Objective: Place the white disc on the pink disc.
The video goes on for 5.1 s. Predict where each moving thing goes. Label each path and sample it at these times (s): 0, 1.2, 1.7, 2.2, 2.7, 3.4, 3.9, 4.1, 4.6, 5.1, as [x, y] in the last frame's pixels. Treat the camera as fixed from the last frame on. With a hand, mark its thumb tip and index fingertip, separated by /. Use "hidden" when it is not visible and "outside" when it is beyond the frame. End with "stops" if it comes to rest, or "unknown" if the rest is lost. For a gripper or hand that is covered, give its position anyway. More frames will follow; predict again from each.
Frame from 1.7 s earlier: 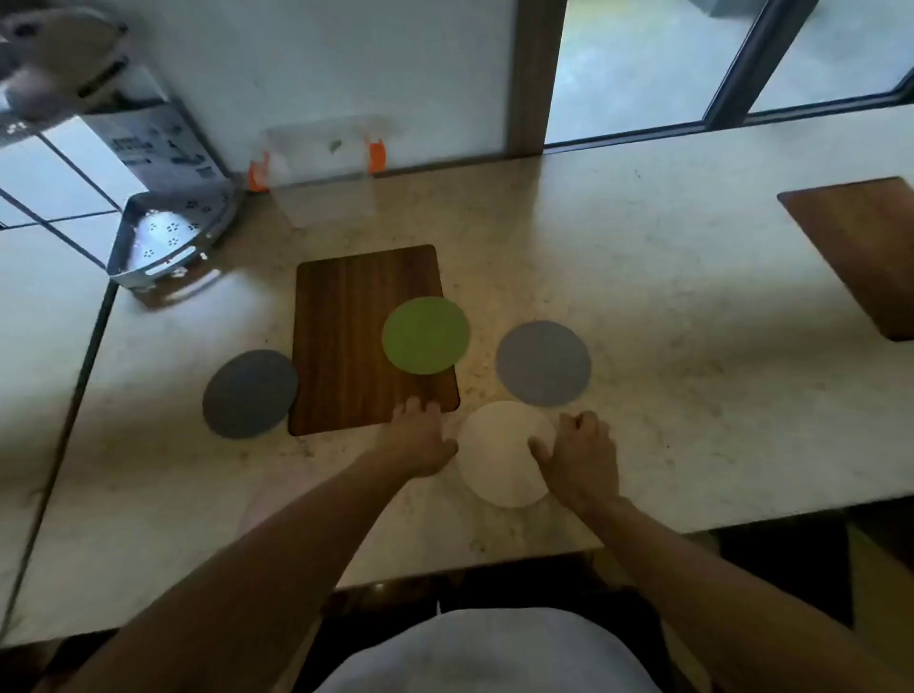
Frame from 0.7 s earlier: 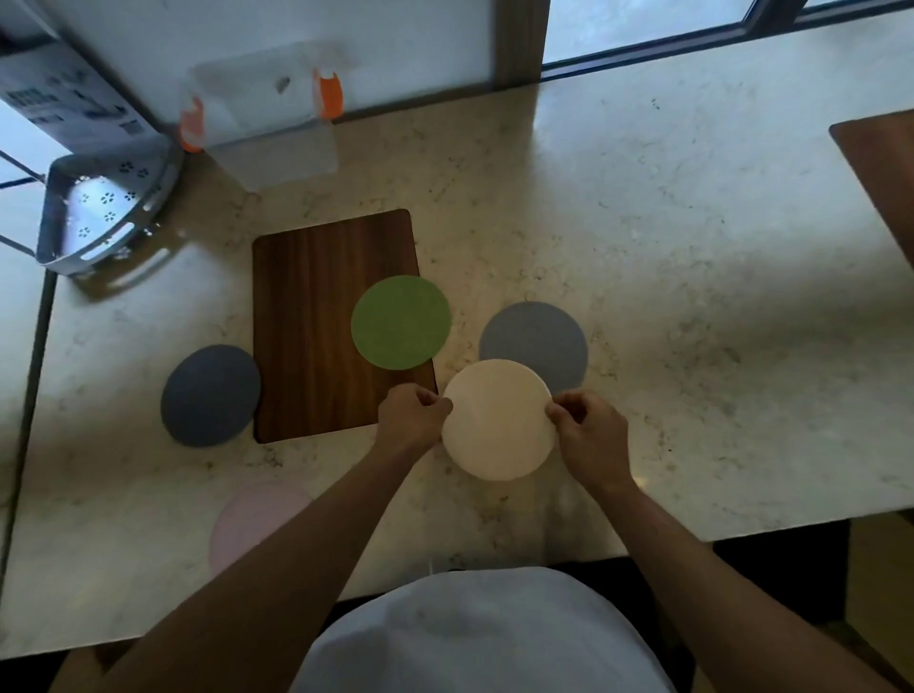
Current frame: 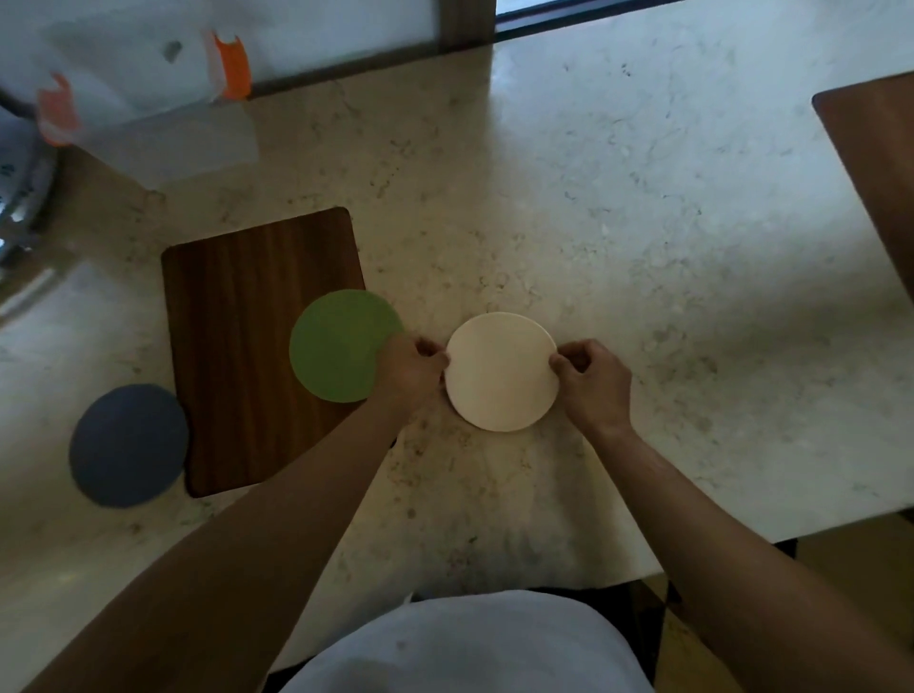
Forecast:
white disc: [501, 372] [495, 374] [419, 347] [342, 345] [342, 346] [334, 350] [194, 413] [132, 436] [110, 453] [112, 449]
left hand: [445, 357]/[442, 358] [440, 359]/[440, 352] [367, 345]/[361, 341] [288, 348]/[281, 342] [284, 347]/[291, 347] [281, 351]/[272, 345] [129, 423]/[133, 417] [72, 453]/[74, 447] [55, 471]/[57, 462] [52, 472]/[69, 470]
right hand: [556, 354]/[557, 351] [554, 361]/[555, 362] [471, 315]/[472, 312] [392, 310]/[395, 312] [397, 316]/[400, 317] [380, 321]/[381, 333] [235, 364]/[240, 372] [177, 386]/[180, 391] [155, 406]/[165, 407] [161, 401]/[180, 396]

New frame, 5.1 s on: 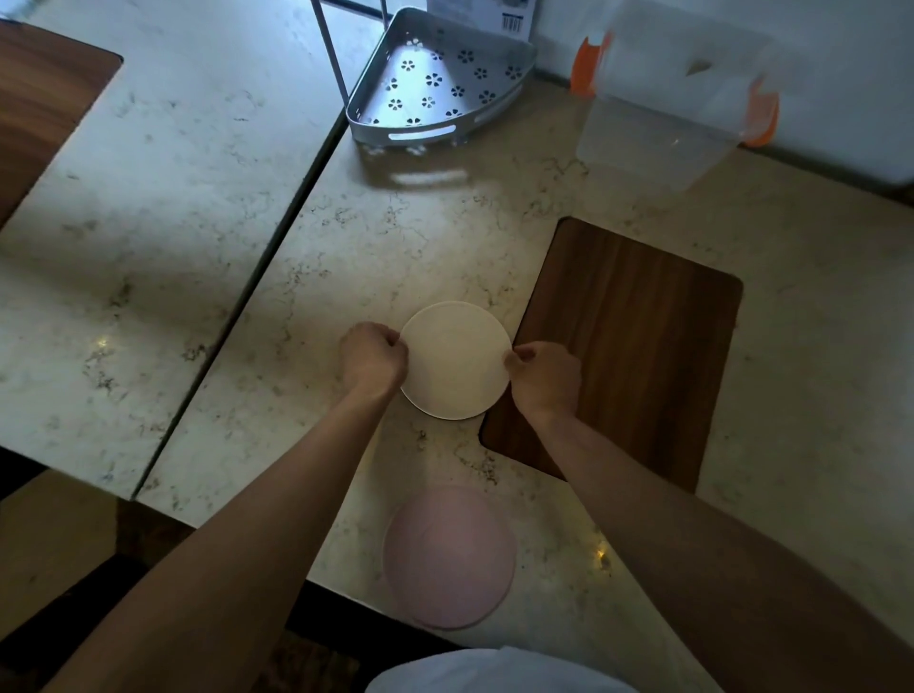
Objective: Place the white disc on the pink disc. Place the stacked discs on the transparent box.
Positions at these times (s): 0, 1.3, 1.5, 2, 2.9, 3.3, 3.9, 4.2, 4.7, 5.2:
white disc: [454, 360] [448, 523] [445, 557] [450, 577] [454, 579] [452, 576] [478, 544] [537, 476] [653, 351] [766, 86]
plain pink disc: [450, 556] [450, 556] [450, 556] [450, 556] [450, 556] [458, 585] [470, 554] [506, 495] [581, 404] [655, 209]
left hand: [400, 346]/[410, 353] [380, 513]/[385, 497] [378, 541]/[384, 528] [385, 557]/[388, 541] [392, 567]/[378, 572] [394, 560]/[383, 556] [424, 519]/[426, 506] [473, 452]/[483, 433] [586, 312]/[590, 301] [668, 92]/[662, 80]
right hand: [512, 347]/[515, 348] [503, 481]/[506, 486] [499, 510]/[506, 521] [504, 531]/[511, 541] [507, 537]/[518, 542] [504, 539]/[517, 557] [526, 506]/[535, 514] [578, 458]/[584, 474] [696, 342]/[696, 358] [804, 108]/[796, 123]

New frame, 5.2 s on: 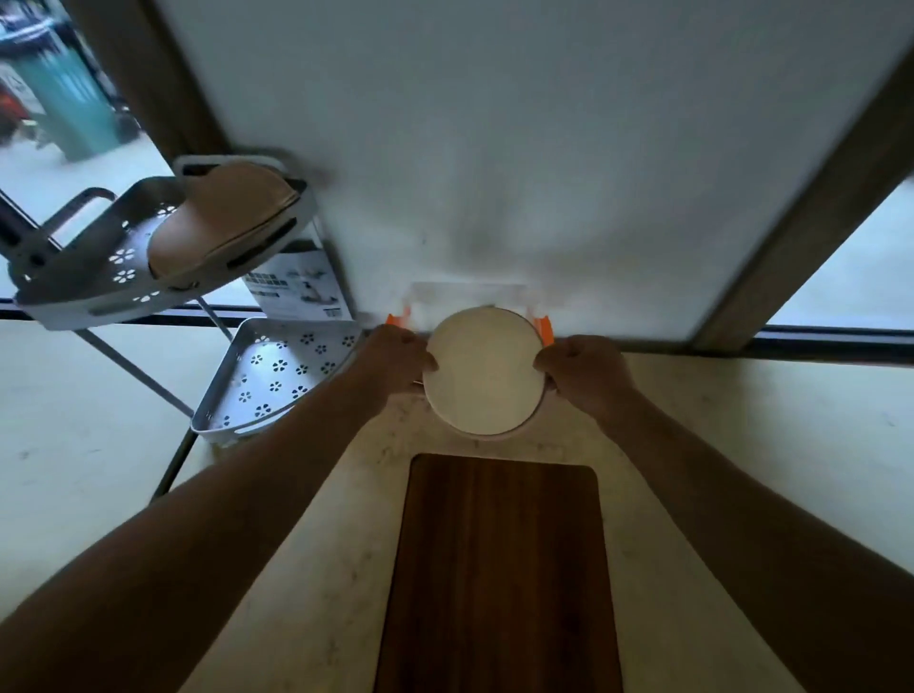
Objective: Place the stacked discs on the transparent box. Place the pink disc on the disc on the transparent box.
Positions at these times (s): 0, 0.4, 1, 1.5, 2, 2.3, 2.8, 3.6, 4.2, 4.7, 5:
white disc: [484, 370] [467, 280] [463, 303] [466, 310] [466, 309] [461, 305] [404, 315] stops
pink lettered discs with hanging tabs: [221, 217] [221, 217] [221, 217] [221, 217] [221, 217] [221, 217] [221, 217] [220, 210] [223, 213] [231, 174] [290, 226]
left hand: [433, 371]/[430, 358] [420, 298]/[422, 283] [420, 310]/[420, 305] [419, 311]/[417, 310] [425, 296]/[421, 286] [418, 294]/[414, 279] [322, 292]/[327, 278] [212, 251]/[200, 221] [214, 237]/[220, 243] [167, 192]/[174, 199] [189, 207]/[200, 194]
right hand: [538, 358]/[539, 369] [517, 284]/[518, 276] [507, 307]/[509, 299] [508, 310]/[512, 308] [505, 295]/[514, 292] [492, 293]/[497, 288] [395, 288]/[396, 298] [242, 213]/[261, 250] [247, 219]/[261, 236] [199, 145]/[198, 162] [270, 149]/[272, 153]

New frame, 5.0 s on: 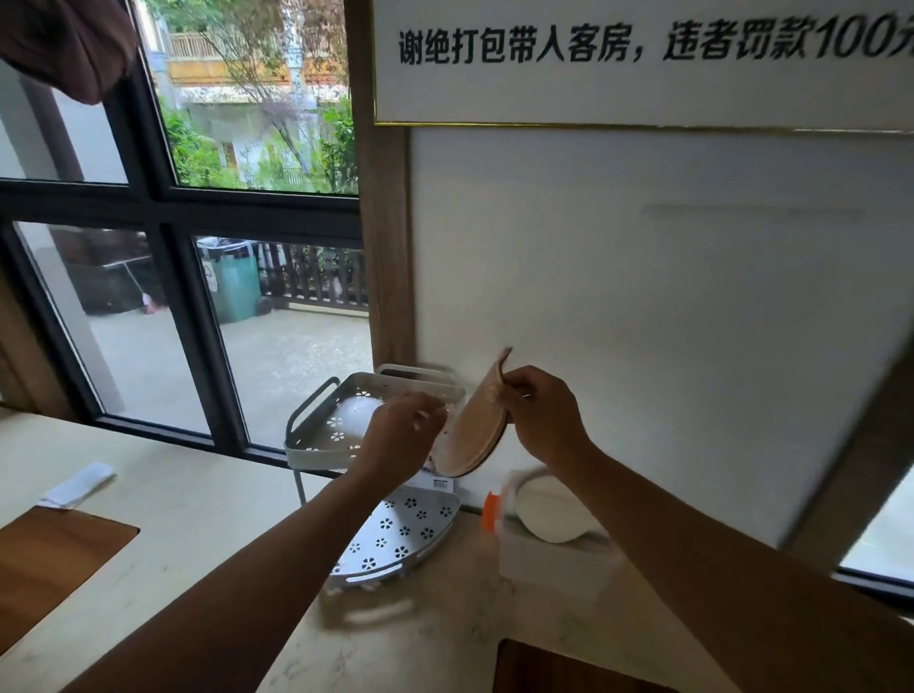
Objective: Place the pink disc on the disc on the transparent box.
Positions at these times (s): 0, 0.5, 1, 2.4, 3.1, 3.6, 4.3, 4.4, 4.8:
pink lettered discs with hanging tabs: [473, 424] [564, 531] [566, 498] [558, 509] [556, 509] [555, 522] [555, 512] stops
left hand: [440, 411]/[443, 404] [510, 496]/[514, 487] [531, 467]/[533, 465] [534, 474]/[534, 470] [534, 484]/[533, 471] [531, 487]/[533, 482] [531, 481]/[534, 478] stops
right hand: [497, 390]/[495, 390] [592, 466]/[577, 462] [619, 464]/[609, 462] [586, 500]/[592, 489] stops

